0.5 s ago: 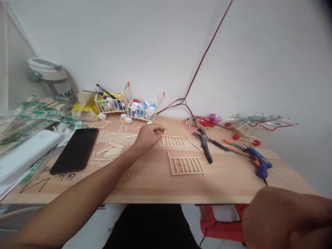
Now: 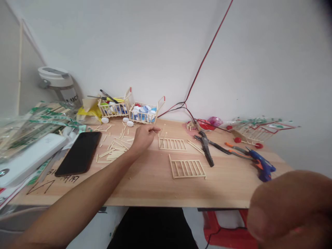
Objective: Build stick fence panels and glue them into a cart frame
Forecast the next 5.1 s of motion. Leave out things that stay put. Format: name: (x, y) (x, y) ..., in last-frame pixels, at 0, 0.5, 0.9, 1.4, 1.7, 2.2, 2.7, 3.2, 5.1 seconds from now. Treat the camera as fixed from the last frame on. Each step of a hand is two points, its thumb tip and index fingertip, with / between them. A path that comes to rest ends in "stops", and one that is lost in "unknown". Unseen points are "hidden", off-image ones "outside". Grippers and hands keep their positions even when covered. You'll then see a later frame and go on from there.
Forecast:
left hand: (154, 133)/(160, 130) (151, 134)/(157, 131) (155, 136)/(160, 138) (154, 139)/(157, 140) (154, 139)/(156, 141) (154, 140)/(156, 141) (153, 140)/(157, 140) (157, 141)/(157, 143) (154, 134)/(156, 134)

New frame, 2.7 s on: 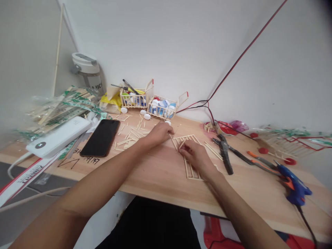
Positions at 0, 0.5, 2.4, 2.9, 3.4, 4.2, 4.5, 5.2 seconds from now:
blue hot glue gun: (294, 183) (294, 183) (294, 183) hidden hidden (242, 142) (232, 139) (225, 138)
left hand: (169, 135)/(173, 136) (173, 137)/(173, 139) (171, 130)/(173, 130) (170, 126)/(174, 126) (181, 138)/(185, 135) (187, 144)/(189, 147) (186, 144)/(187, 148) (186, 144)/(187, 148)
right hand: (181, 150)/(182, 153) (181, 150)/(182, 153) (310, 193)/(309, 204) unknown

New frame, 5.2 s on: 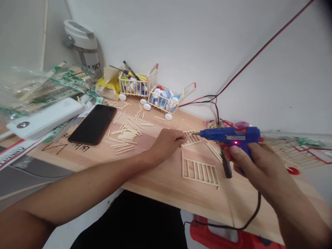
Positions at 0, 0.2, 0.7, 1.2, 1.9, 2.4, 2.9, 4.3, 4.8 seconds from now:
blue hot glue gun: (235, 139) (235, 139) (235, 139) (235, 139) (237, 139) (235, 140) (236, 138) (278, 120) (330, 155)
right hand: (230, 147)/(231, 157) (231, 147)/(233, 158) (231, 148)/(237, 160) (230, 148)/(239, 160) (230, 149)/(238, 160) (229, 149)/(238, 161) (229, 148)/(238, 159) (292, 120)/(264, 128) unknown

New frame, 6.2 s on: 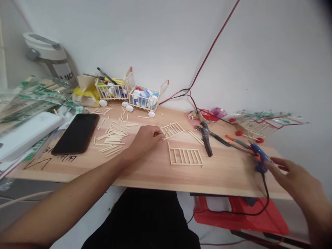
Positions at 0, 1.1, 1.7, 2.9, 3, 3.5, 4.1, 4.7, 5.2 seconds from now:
wooden stick fence panel: (186, 156) (193, 159) (198, 152) (181, 116) (181, 116) (178, 116) (176, 118) stops
blue hot glue gun: (263, 156) (265, 163) (265, 163) hidden hidden hidden hidden hidden hidden
left hand: (162, 136)/(163, 140) (176, 158)/(175, 161) (190, 158)/(185, 162) (164, 133)/(168, 128) (164, 132)/(168, 128) (165, 132)/(169, 129) stops

